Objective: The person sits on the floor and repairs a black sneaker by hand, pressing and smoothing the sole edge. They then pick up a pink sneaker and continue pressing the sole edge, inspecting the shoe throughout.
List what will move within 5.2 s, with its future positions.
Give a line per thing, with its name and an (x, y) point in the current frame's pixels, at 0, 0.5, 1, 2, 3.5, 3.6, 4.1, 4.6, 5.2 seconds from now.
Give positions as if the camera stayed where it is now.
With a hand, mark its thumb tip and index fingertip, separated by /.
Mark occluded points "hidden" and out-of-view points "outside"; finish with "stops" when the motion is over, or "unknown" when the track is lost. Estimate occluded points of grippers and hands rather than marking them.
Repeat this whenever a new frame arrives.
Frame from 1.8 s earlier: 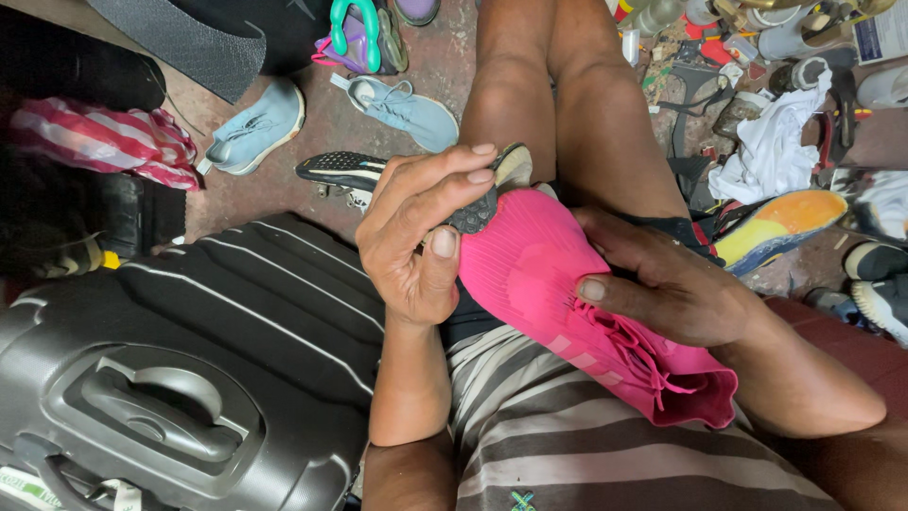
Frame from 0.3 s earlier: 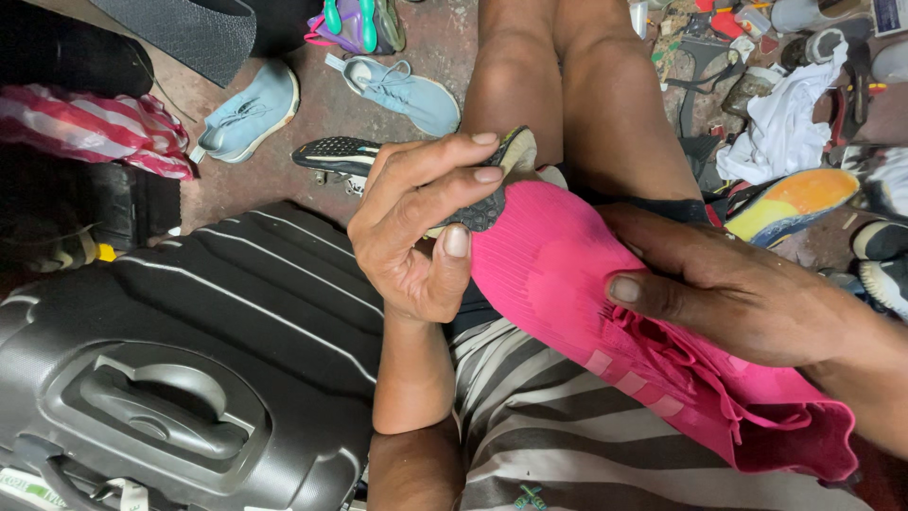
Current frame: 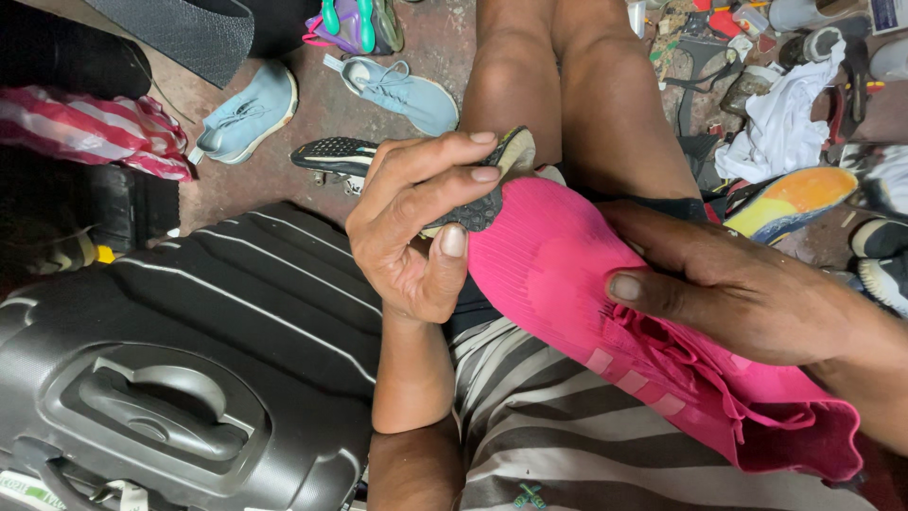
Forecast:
pink sneaker with cream sole: (617, 315) (623, 321) (625, 339) (602, 306) (550, 225) (551, 225) (552, 203) (505, 244) (505, 269)
left hand: (467, 223)/(481, 174) (464, 224)/(476, 170) (445, 231)/(469, 170) (422, 213)/(459, 159) (415, 159)/(437, 98) (407, 153)/(439, 100) (385, 121)/(440, 76) (377, 151)/(422, 112) (354, 185)/(407, 139)
right hand: (618, 286)/(573, 220) (625, 294)/(570, 235) (630, 303)/(567, 249) (602, 273)/(562, 223) (569, 178)/(524, 140) (570, 177)/(525, 139) (574, 149)/(529, 122) (523, 220)/(500, 169) (518, 249)/(492, 195)

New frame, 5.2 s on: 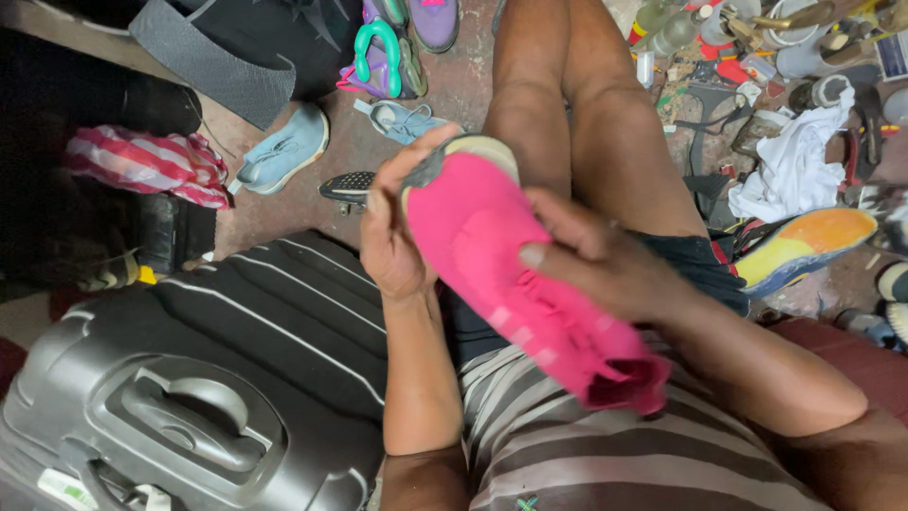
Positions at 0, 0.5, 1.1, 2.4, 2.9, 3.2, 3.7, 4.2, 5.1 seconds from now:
pink sneaker with cream sole: (514, 277) (639, 232) (662, 218) (559, 220) (575, 214) (533, 223) (498, 260) (506, 258) (536, 211)
left hand: (381, 195)/(430, 158) (512, 169)/(551, 107) (589, 165)/(598, 87) (458, 129)/(507, 122) (483, 157)/(517, 137) (440, 174)/(494, 126) (406, 205)/(489, 141) (420, 203)/(490, 139) (436, 140)/(490, 117)
right hand: (525, 258)/(504, 211) (663, 184)/(606, 162) (672, 173)/(621, 159) (601, 225)/(563, 182) (618, 207)/(590, 173) (611, 273)/(566, 211) (557, 377)/(541, 252) (562, 364)/(554, 249) (594, 354)/(622, 284)

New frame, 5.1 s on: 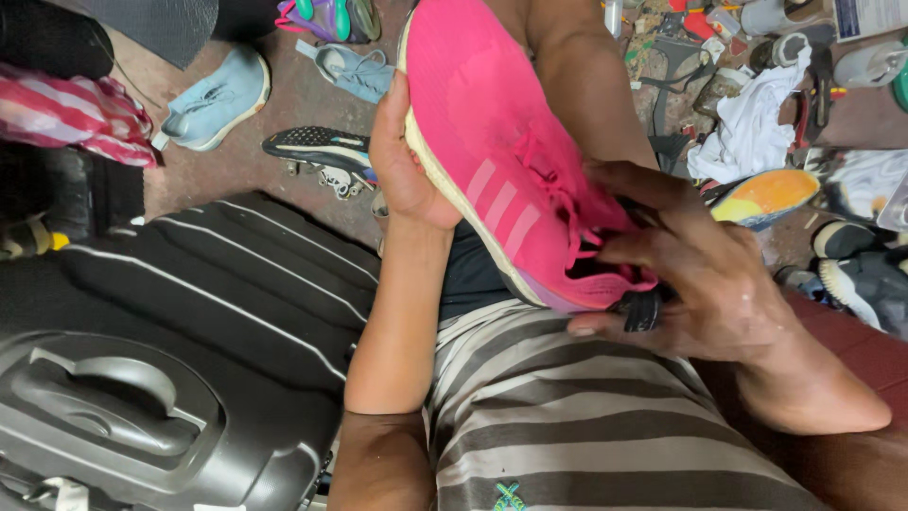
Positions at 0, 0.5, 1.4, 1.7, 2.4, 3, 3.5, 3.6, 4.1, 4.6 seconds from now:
pink sneaker with cream sole: (511, 163) (566, 185) (508, 110) (500, 107) (511, 108) (507, 109) (511, 113) (512, 111) (503, 109) (459, 95)
left hand: (390, 76)/(456, 46) (436, 164)/(530, 151) (427, 120)/(506, 87) (427, 110)/(506, 75) (432, 104)/(503, 70) (433, 102)/(503, 79) (440, 103)/(499, 79) (444, 103)/(501, 80) (430, 109)/(488, 82) (495, 163)/(400, 131)
right hand: (574, 327)/(608, 249) (639, 298)/(667, 224) (542, 155)/(565, 78) (531, 160)/(513, 62) (514, 172)/(495, 86) (504, 170)/(497, 78) (508, 170)/(509, 95) (508, 169)/(505, 95) (525, 166)/(524, 119) (564, 206)/(554, 152)

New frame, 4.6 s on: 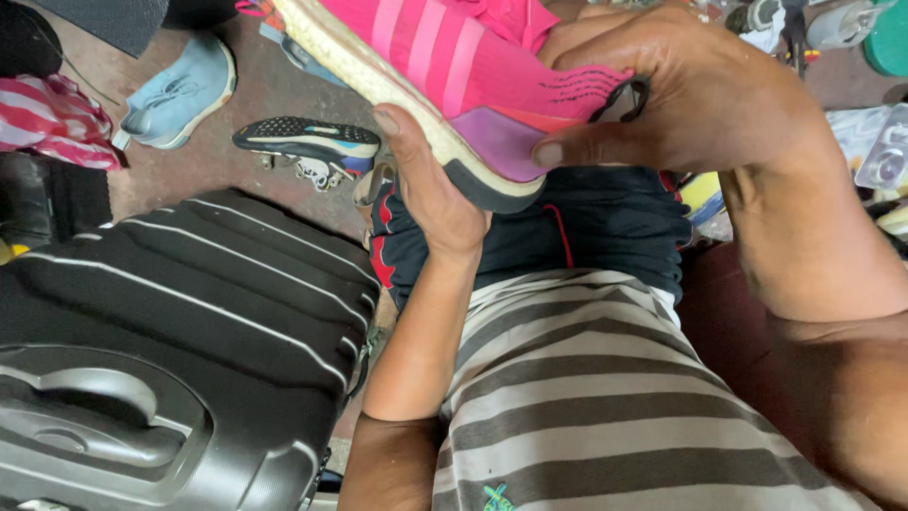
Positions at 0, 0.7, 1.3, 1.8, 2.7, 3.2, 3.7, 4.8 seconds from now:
pink sneaker with cream sole: (433, 64) (423, 59) (422, 54) (425, 59) (425, 65) (456, 68) (456, 91) (464, 136)
left hand: (476, 138)/(376, 109) (428, 149)/(369, 77) (429, 156)/(377, 76) (422, 146)/(376, 79) (435, 148)/(397, 76) (429, 151)/(385, 73) (393, 145)/(376, 67) (406, 168)/(405, 78)
right hand: (548, 170)/(534, 114) (514, 107)/(572, 43) (493, 152)/(492, 28) (490, 130)/(478, 13) (494, 136)/(467, 20) (504, 117)/(485, 36) (500, 107)/(501, 62) (467, 101)/(477, 79)

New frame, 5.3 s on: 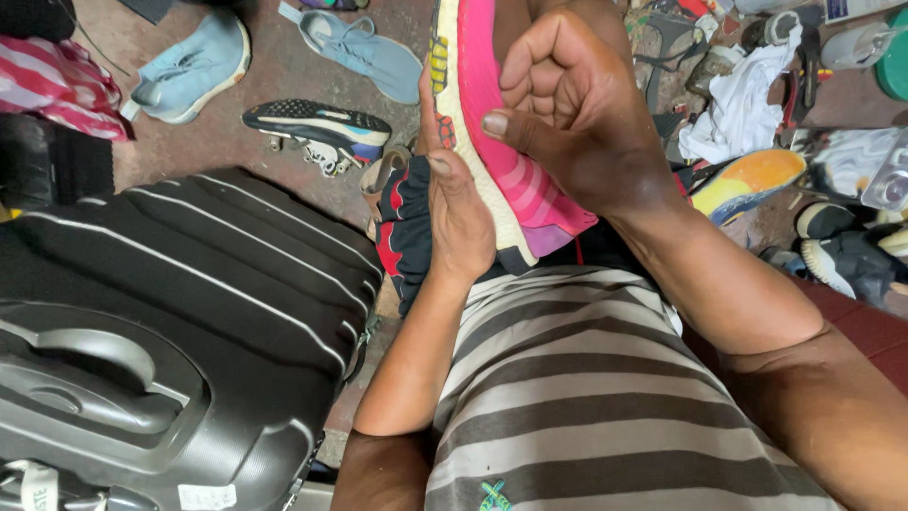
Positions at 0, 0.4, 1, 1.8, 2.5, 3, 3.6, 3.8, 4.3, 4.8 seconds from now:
pink sneaker with cream sole: (485, 139) (485, 137) (484, 149) (474, 159) (496, 175) (487, 196) (501, 181) (500, 170) (494, 167) (498, 157)
left hand: (431, 160)/(425, 77) (449, 162)/(421, 81) (410, 127)/(414, 36) (409, 143)/(437, 48) (449, 149)/(447, 69) (480, 160)/(433, 90) (436, 116)/(417, 76) (457, 84)/(430, 25) (418, 145)/(475, 122) (430, 153)/(467, 123)
right hand: (485, 122)/(514, 89) (487, 132)/(515, 99) (492, 160)/(499, 127) (476, 156)/(487, 160) (491, 144)/(493, 145) (508, 156)/(469, 157) (512, 128)/(518, 45) (510, 136)/(479, 87) (500, 121)/(489, 114) (493, 154)/(511, 143)

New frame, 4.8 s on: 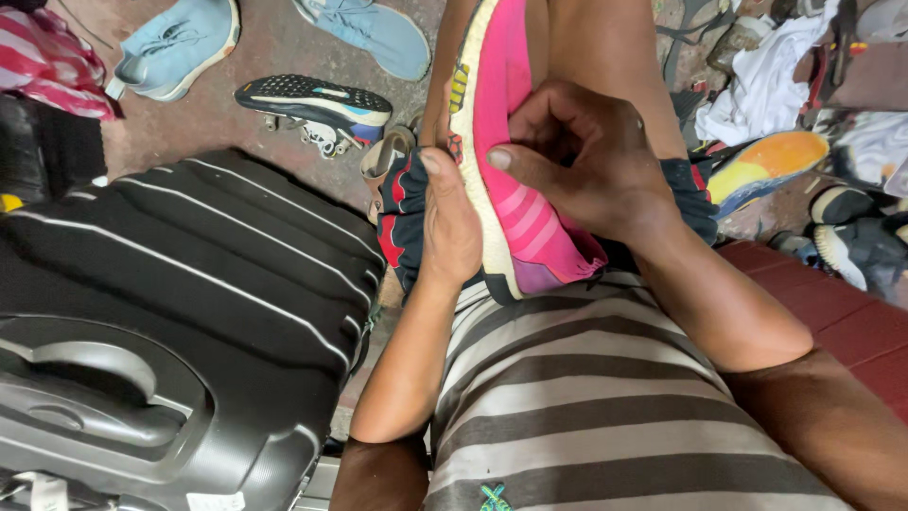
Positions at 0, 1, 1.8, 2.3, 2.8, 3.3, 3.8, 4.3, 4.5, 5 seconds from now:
pink sneaker with cream sole: (504, 153) (495, 157) (483, 159) (486, 161) (477, 163) (484, 161) (503, 170) (507, 184) (475, 182) (466, 185)
left hand: (428, 152)/(470, 111) (447, 160)/(437, 93) (406, 182)/(429, 100) (421, 172)/(437, 100) (403, 167)/(425, 99) (420, 163)/(431, 86) (432, 181)/(443, 88) (492, 123)/(440, 50) (430, 106)/(396, 55) (346, 123)/(356, 76)
right hand: (498, 153)/(518, 140) (490, 156)/(526, 115) (485, 196)/(504, 121) (487, 198)/(494, 129) (504, 208)/(502, 130) (498, 203)/(500, 154) (502, 138)/(510, 131) (487, 178)/(486, 158) (526, 176)/(517, 144) (534, 212)/(483, 183)

